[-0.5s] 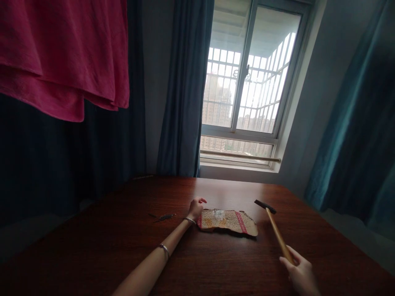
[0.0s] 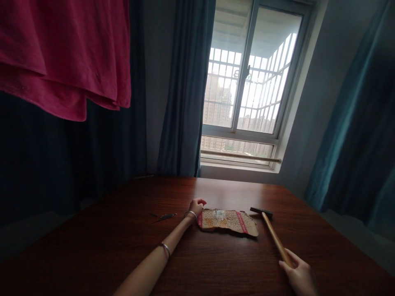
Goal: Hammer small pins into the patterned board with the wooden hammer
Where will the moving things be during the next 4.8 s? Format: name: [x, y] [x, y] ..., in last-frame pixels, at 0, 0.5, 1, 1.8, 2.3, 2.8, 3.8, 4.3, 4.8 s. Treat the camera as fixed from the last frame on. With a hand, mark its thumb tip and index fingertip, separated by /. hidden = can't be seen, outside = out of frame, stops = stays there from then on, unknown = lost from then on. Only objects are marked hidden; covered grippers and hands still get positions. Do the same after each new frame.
small metal pin: hidden hidden hidden hidden hidden hidden [176, 199] [215, 213] [220, 213]
left hand: [201, 206]/[206, 204] [201, 206]/[206, 204] [202, 206]/[207, 205] [203, 205]/[207, 205] [178, 189]/[178, 189] unknown
right hand: [283, 259]/[284, 250] [284, 260]/[284, 253] [272, 248]/[274, 239] [232, 218]/[231, 219] [232, 219]/[231, 218] [232, 219]/[231, 218] [233, 216]/[231, 216] [221, 217]/[217, 215] [224, 213]/[222, 214]

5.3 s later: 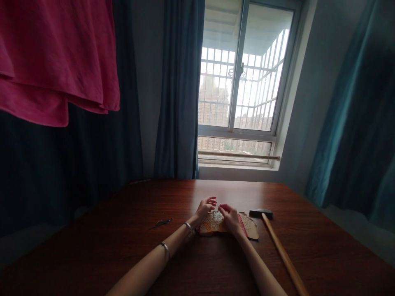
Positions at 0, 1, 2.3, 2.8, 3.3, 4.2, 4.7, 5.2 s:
wooden-handled hammer: [275, 239] [275, 239] [275, 239] [275, 238] [276, 237] [236, 226] stops
left hand: [212, 208]/[216, 198] [214, 212]/[217, 205] [218, 213]/[218, 214] stops
right hand: [220, 205]/[218, 206] [219, 211]/[216, 212] [226, 212]/[225, 205] [283, 259]/[288, 251] [286, 261]/[289, 260] [250, 251]/[245, 239] [247, 253]/[242, 239] [245, 253]/[241, 238]

